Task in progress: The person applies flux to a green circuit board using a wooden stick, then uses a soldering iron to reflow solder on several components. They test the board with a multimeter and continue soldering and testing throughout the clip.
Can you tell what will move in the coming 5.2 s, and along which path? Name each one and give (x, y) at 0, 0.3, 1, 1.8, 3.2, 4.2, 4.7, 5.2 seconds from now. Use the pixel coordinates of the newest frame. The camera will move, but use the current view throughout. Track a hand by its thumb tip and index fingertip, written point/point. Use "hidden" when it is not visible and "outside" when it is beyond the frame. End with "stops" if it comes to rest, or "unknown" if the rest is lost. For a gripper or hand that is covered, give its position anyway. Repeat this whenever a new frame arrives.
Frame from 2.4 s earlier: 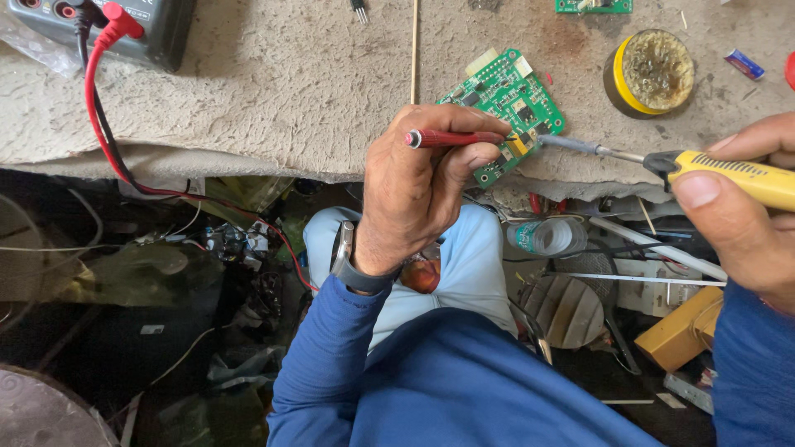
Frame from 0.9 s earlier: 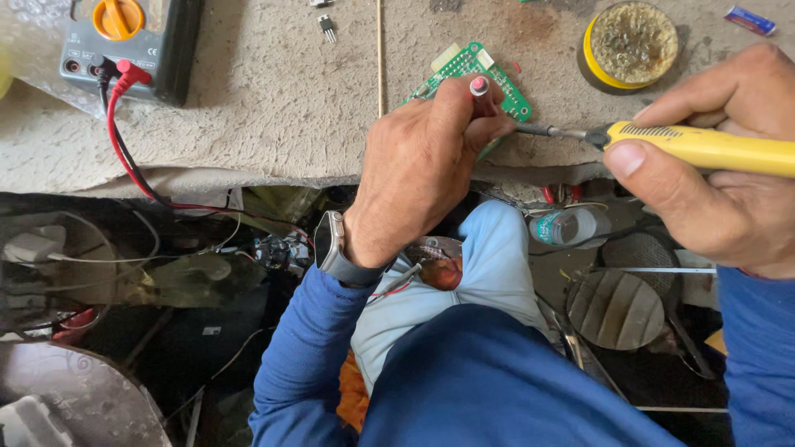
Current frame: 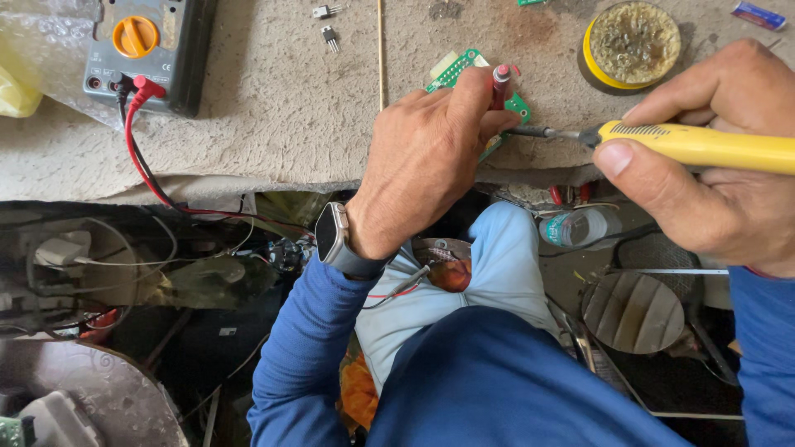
yellow soldering iron: (677, 142) (675, 143) (672, 147) (666, 147) (667, 149) (663, 87) (648, 90) (647, 91)
red precision screwdriver: (499, 89) (486, 101) (474, 103) (488, 92) (487, 85) (480, 82) stops
left hand: (507, 121)/(487, 96) (489, 130)/(492, 118) (492, 118)/(482, 110) (498, 119)/(482, 104) (498, 114)/(482, 101) (495, 114)/(483, 92) (491, 113)/(473, 98) (493, 115)/(475, 100)
right hand: (613, 149)/(652, 119) (614, 153)/(648, 120) (605, 152)/(645, 117) (590, 150)/(632, 112) (604, 159)/(643, 123) (607, 122)/(615, 72) (595, 133)/(595, 84) (588, 135)/(593, 83)

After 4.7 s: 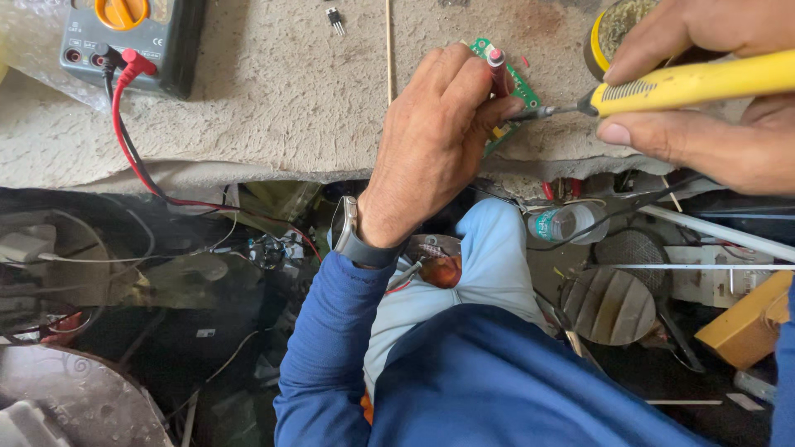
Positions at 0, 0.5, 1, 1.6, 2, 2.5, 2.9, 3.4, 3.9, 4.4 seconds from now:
yellow soldering iron: (671, 88) (674, 89) (680, 93) (680, 105) (679, 104) (680, 93) (681, 102) (687, 115) (697, 115) (699, 112)
red precision screwdriver: (498, 72) (503, 75) (500, 76) (498, 78) (499, 81) (506, 67) (540, 91) (528, 101) (530, 105) (518, 89)
left hand: (513, 108)/(498, 91) (516, 109)/(501, 94) (516, 107)/(502, 90) (517, 109)/(504, 93) (517, 112)/(504, 95) (518, 100)/(504, 85) (528, 118)/(519, 98) (526, 122)/(519, 104) (526, 125)/(520, 109) (523, 114)/(519, 96)
right hand: (615, 130)/(617, 81) (611, 132)/(619, 79) (613, 136)/(622, 84) (598, 138)/(612, 95) (597, 137)/(611, 100) (597, 135)/(610, 86) (598, 138)/(612, 99) (603, 147)/(620, 101) (609, 151)/(627, 98) (612, 146)/(626, 99)

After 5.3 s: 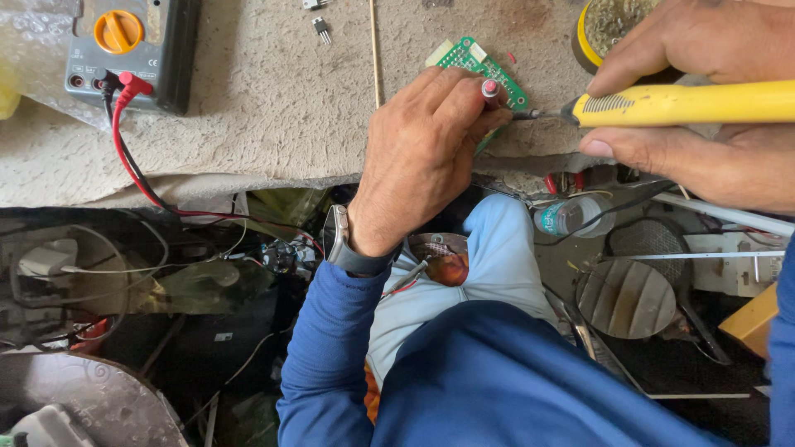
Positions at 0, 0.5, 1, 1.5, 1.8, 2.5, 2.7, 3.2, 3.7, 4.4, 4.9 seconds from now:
yellow soldering iron: (665, 104) (665, 107) (666, 111) (664, 125) (665, 114) (664, 125) (664, 131) (672, 127) stops
red precision screwdriver: (491, 96) (488, 97) (486, 97) (479, 96) (485, 94) (484, 97) (484, 97) (478, 99) stops
right hand: (584, 142)/(597, 89) (581, 140)/(597, 88) (584, 144)/(597, 91) (589, 152)/(599, 99) (599, 144)/(613, 90) (606, 155)/(624, 102) (603, 159)/(625, 107) stops

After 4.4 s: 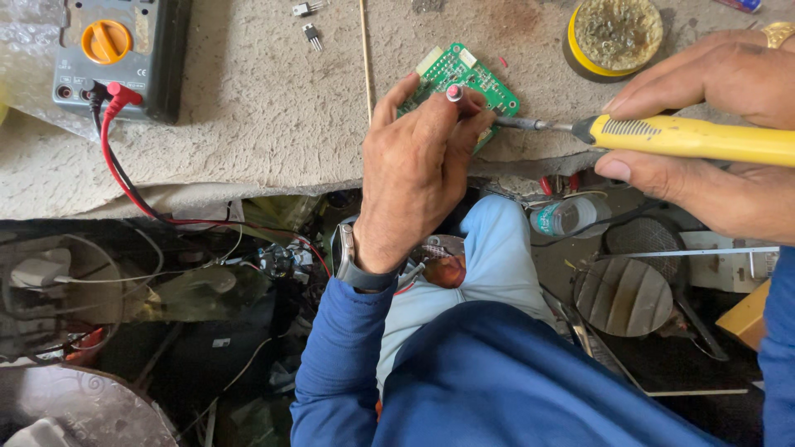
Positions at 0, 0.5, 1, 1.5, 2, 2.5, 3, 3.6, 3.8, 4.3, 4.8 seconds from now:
yellow soldering iron: (668, 135) (668, 136) (666, 135) (679, 136) (692, 138) (749, 112) outside (777, 206) hidden hidden hidden
red precision screwdriver: (463, 102) (466, 104) (461, 123) (459, 124) (444, 160) (441, 165) (436, 207) (552, 248) (563, 246) (564, 209) (508, 187)
green circuit board with yellow capacitor: (462, 98) (462, 98) (462, 98) (462, 98) (462, 98) (462, 98) (462, 98) (462, 98) (462, 98) (462, 98) (449, 112)
left hand: (478, 122)/(476, 112) (480, 122)/(480, 107) (481, 128)/(476, 107) (479, 126)/(474, 110) (470, 153)/(464, 136) (469, 168)/(457, 145) (464, 190)/(448, 178) (540, 270)/(542, 258) (554, 287)/(558, 272) (485, 191)/(409, 107) (463, 166)/(400, 85)
right hand: (604, 160)/(626, 111) (604, 160)/(625, 111) (609, 162)/(630, 107) (619, 161)/(641, 108) (633, 161)/(663, 109) (746, 130)/(757, 101) outside (777, 203)/(732, 207) (595, 246)/(641, 236) (529, 183)/(545, 168) (497, 176)/(495, 160)

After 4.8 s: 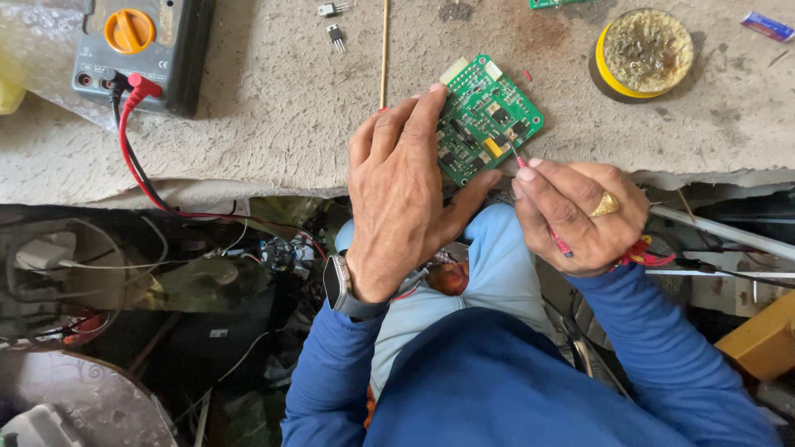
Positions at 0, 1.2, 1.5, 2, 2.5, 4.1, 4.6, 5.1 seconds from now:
yellow soldering iron: hidden outside outside outside hidden outside outside (725, 163)
red precision screwdriver: (537, 199) (754, 170) (643, 176) (636, 171) (750, 71) stops
green circuit board with yellow capacitor: (482, 118) (490, 116) (495, 116) (487, 118) (492, 103) (478, 106) (473, 97) (472, 98)
small black transistor: (519, 128) (530, 113) (537, 112) (526, 122) (517, 128) (510, 132) stops
left hand: (490, 173)/(434, 86) (501, 138)/outside (509, 137)/outside (494, 154)/outside (474, 164)/(467, 24) (459, 164)/(447, 54) (455, 157)/(438, 45) (454, 153)/(430, 50)
right hand: (523, 185)/(525, 170) (759, 156)/(745, 134) (626, 159)/(633, 148) (629, 160)/(625, 154) (744, 145)/(794, 94) outside/(791, 70) outside (698, 159)/(717, 141)

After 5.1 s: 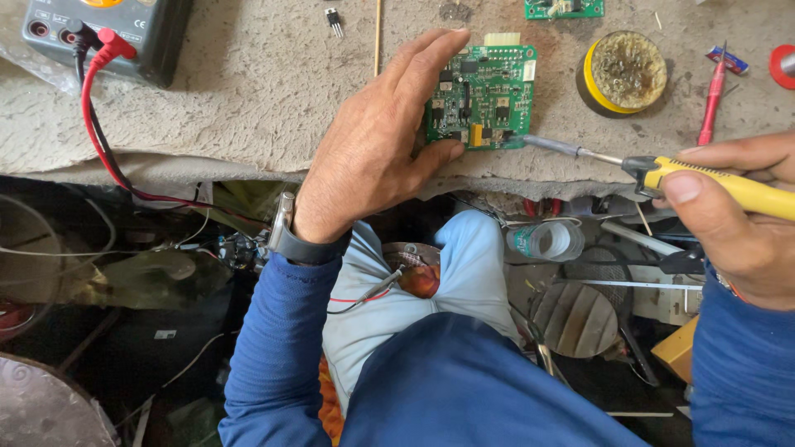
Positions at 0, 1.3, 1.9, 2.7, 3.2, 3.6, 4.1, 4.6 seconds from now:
yellow soldering iron: (702, 183) (679, 223) (644, 256) (717, 232) (764, 290) (791, 324) hidden hidden
green circuit board with yellow capacitor: (481, 97) (481, 96) (477, 98) (460, 3) (464, 20) (422, 32) stops
small black transistor: (504, 135) (503, 139) (493, 148) (486, 116) stops
grey multimeter probe with red lead: (379, 293) (379, 293) (379, 293) (379, 293) (379, 293) (379, 293) (379, 293) (363, 282)
left hand: (456, 152)/(451, 40) (450, 150)/(453, 35) (451, 153)/(460, 41) (456, 63)/outside (456, 49)/outside (390, 127)/(377, 101) (316, 236)/(309, 243) (373, 286)/(372, 279)
right hand: (681, 177)/(694, 162) (641, 219)/(669, 197) (606, 255)/(637, 217) (696, 233)/(722, 216) outside outside (624, 259)/(625, 260) (406, 289)/(393, 253)

